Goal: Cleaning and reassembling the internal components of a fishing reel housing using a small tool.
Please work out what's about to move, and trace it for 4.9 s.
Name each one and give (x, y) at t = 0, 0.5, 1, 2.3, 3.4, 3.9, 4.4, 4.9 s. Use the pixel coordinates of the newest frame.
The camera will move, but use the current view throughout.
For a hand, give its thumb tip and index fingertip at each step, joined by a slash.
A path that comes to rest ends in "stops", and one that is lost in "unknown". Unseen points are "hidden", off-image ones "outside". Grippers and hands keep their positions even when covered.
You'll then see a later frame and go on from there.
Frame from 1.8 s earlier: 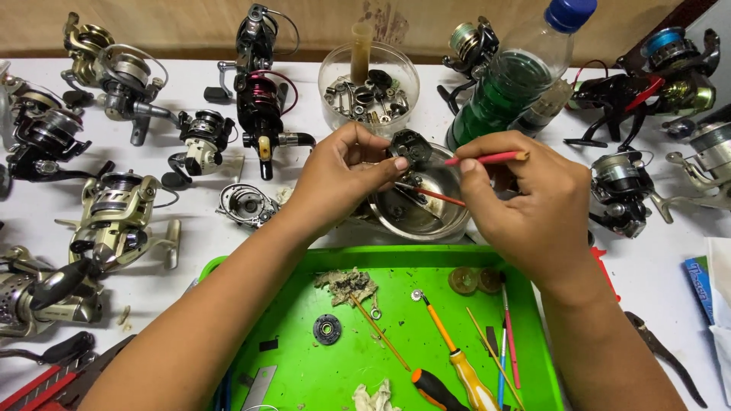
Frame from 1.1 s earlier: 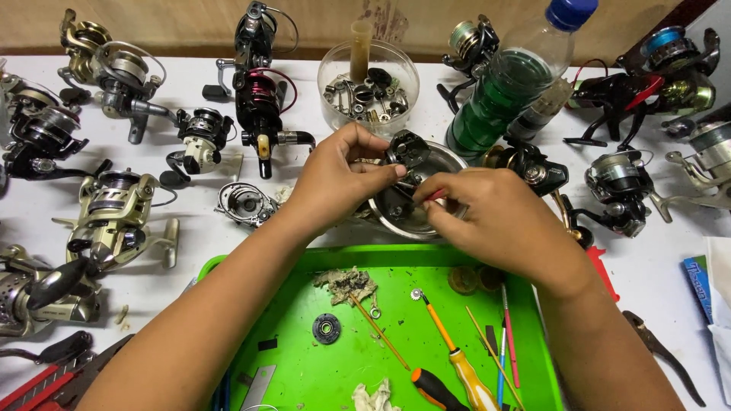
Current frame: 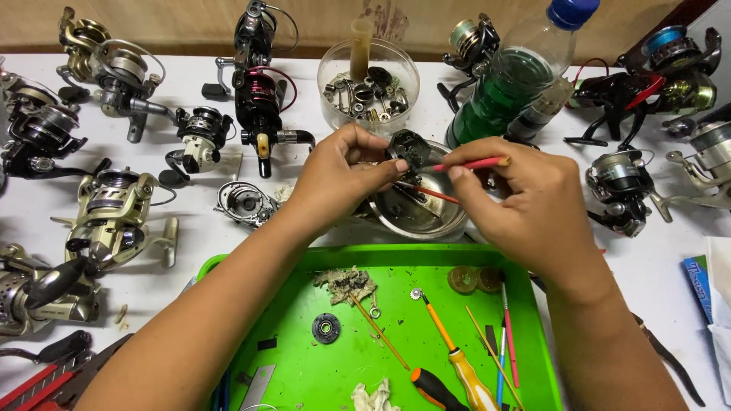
black reel housing part: (409, 148) (408, 149) (411, 151) (409, 158) (412, 152) (403, 161) (396, 161) (392, 163)
short pink-handled brush: (461, 166) (460, 163) (466, 162) (455, 167) (465, 159) (474, 161) (451, 176) (433, 191)
left hand: (403, 165)/(383, 152) (402, 166)/(382, 152) (404, 171)/(386, 154) (404, 167)/(389, 156) (401, 168)/(388, 152) (409, 181)/(403, 148) (403, 179)/(403, 135) (398, 179)/(396, 139)
right hand: (458, 167)/(447, 164) (460, 164)/(449, 160) (467, 164)/(455, 159) (449, 171)/(435, 164) (456, 163)/(444, 157) (472, 166)/(459, 162) (448, 186)/(437, 180) (425, 195)/(415, 188)

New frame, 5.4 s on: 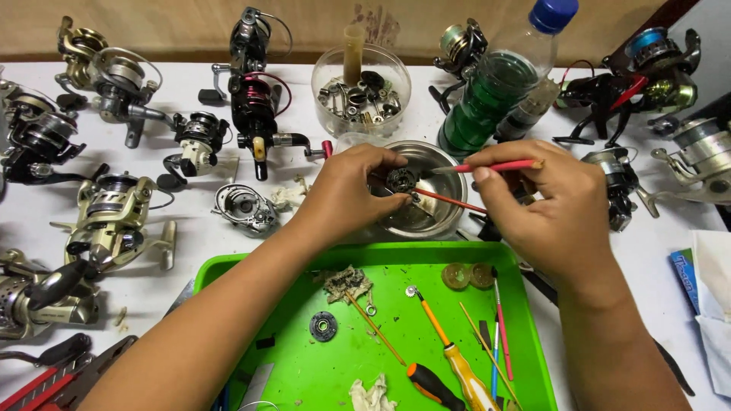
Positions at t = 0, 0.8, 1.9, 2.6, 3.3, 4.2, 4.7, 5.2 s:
short pink-handled brush: (482, 168) (450, 184) (456, 179) (453, 185) (452, 190) (458, 179) (453, 188) (448, 180)
right hand: (481, 166)/(470, 166) (443, 184)/(434, 181) (456, 180)/(443, 179) (445, 184)/(436, 185) (444, 185)/(435, 190) (450, 176)/(441, 175) (444, 186)/(436, 187) (443, 182)/(436, 180)

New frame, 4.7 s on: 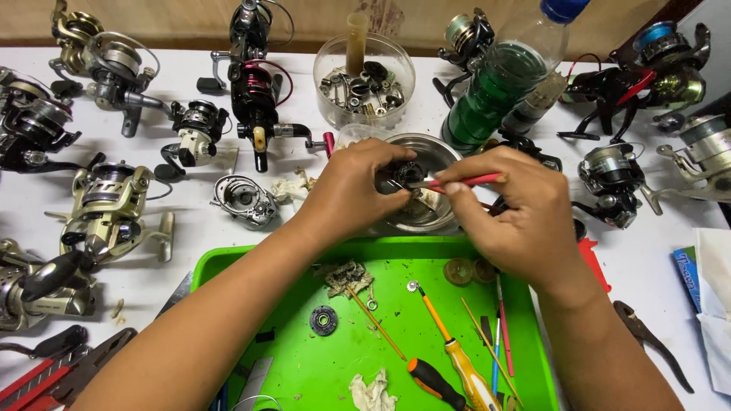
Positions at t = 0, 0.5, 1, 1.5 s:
short pink-handled brush: (459, 182) (454, 173) (459, 176) (481, 173)
right hand: (450, 179)/(441, 181) (448, 175)/(442, 173) (443, 175)/(449, 175) (470, 175)/(460, 162)

